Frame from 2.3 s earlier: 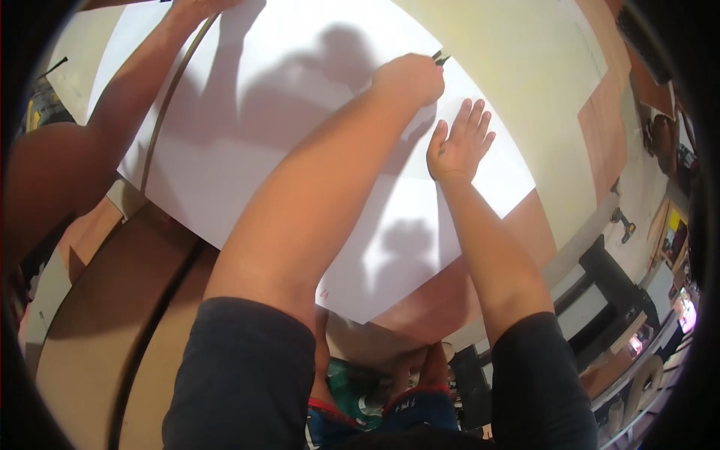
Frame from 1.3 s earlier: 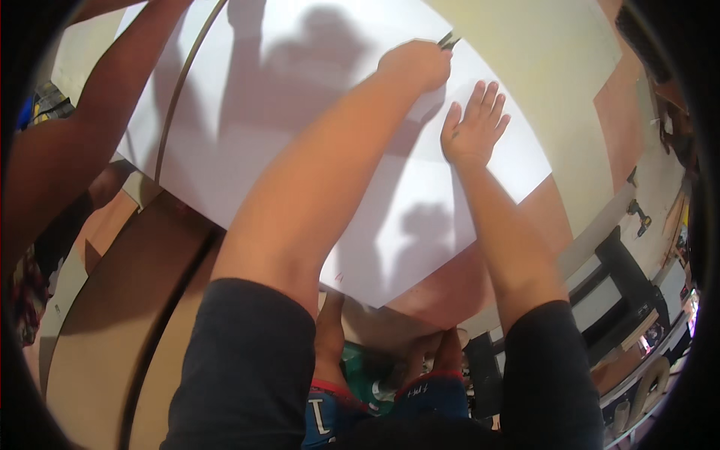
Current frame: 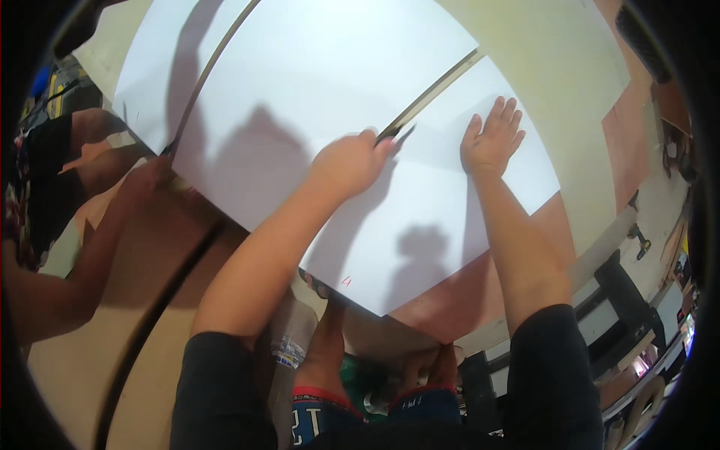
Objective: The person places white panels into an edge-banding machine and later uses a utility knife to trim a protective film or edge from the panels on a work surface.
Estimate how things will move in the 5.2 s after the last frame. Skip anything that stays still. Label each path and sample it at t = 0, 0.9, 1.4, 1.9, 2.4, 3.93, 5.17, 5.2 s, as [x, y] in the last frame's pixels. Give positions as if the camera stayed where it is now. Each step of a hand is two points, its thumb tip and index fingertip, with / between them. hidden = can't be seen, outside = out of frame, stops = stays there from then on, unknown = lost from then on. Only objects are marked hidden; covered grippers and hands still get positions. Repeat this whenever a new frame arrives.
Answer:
black utility knife: [386, 134] [471, 55] [374, 145] [362, 157] [467, 58] [364, 248] [414, 185] [418, 179]
left hand: [388, 141]/[365, 153] [470, 69]/[455, 81] [376, 154]/[360, 161] [369, 161]/[345, 173] [468, 65]/[450, 83] [366, 262]/[358, 257] [301, 234]/[294, 227] [302, 233]/[296, 227]

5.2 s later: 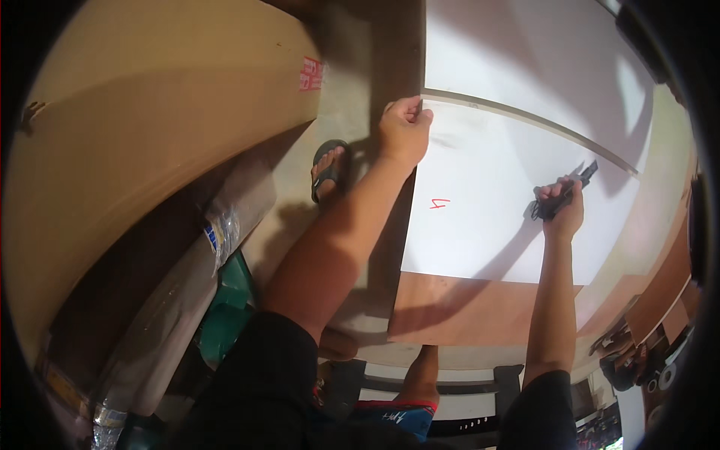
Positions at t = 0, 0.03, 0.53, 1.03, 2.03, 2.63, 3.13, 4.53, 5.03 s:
black utility knife: [566, 191] [567, 191] [567, 191] [522, 116] [472, 109] [583, 140] [468, 108] [449, 102] [588, 152]
left hand: [425, 113]/[414, 100] [427, 114]/[416, 102] [501, 167]/[511, 145] [503, 181]/[515, 152] stops
right hand: [576, 179]/[562, 181] [578, 180]/[564, 181] [580, 171]/[565, 174] [529, 126]/[524, 125] [485, 112]/[495, 120] [596, 143]/[601, 154] [481, 109]/[496, 123] [461, 105]/[475, 119] [588, 151]/[595, 160]

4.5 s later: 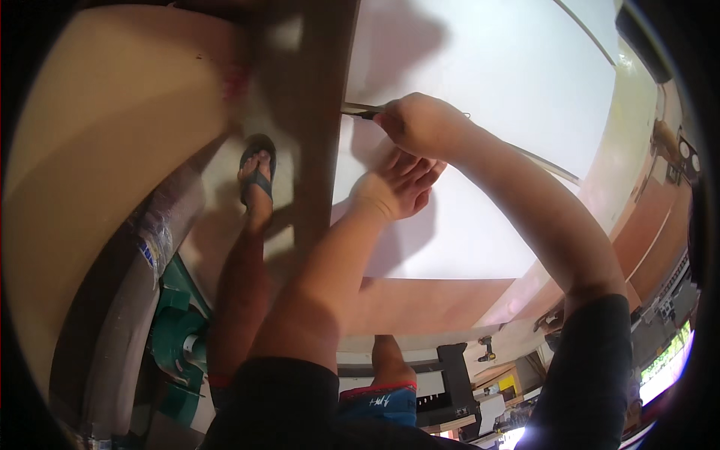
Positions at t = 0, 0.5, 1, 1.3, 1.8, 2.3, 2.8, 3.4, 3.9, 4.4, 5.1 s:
black utility knife: [371, 114] [523, 160] [496, 130] [398, 116] [449, 129] [553, 169] [414, 121] [370, 115] [470, 134] [377, 117] [451, 124]
right hand: [382, 118]/[398, 130] [524, 160]/[530, 167] [503, 132]/[518, 148] [413, 119]/[432, 134] [455, 137]/[468, 143] [559, 171]/[567, 178] [430, 131]/[428, 124] [389, 120]/[388, 118] [487, 141]/[489, 138] [392, 117]/[410, 132] [460, 127]/[475, 138]

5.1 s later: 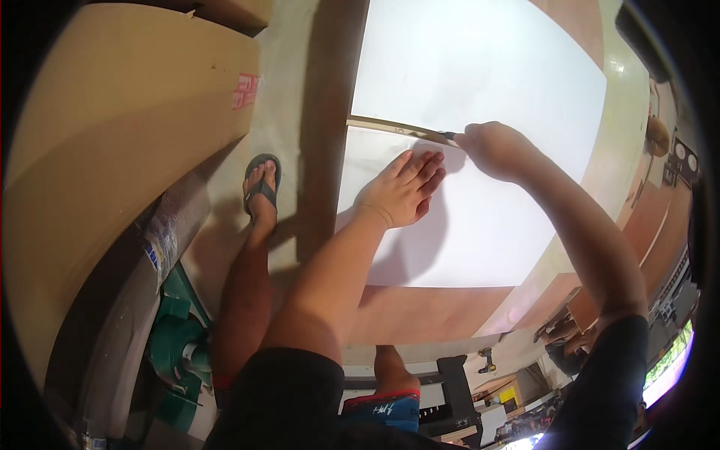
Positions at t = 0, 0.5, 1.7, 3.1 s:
black utility knife: [450, 136] [380, 128] [539, 184] [466, 278]
left hand: [427, 196]/[439, 169] [425, 199]/[437, 173] [426, 197]/[440, 171] [323, 222]/[314, 228]
right hand: [459, 139]/[473, 150] [393, 132]/[406, 142] [546, 188]/[552, 197] [474, 271]/[472, 271]

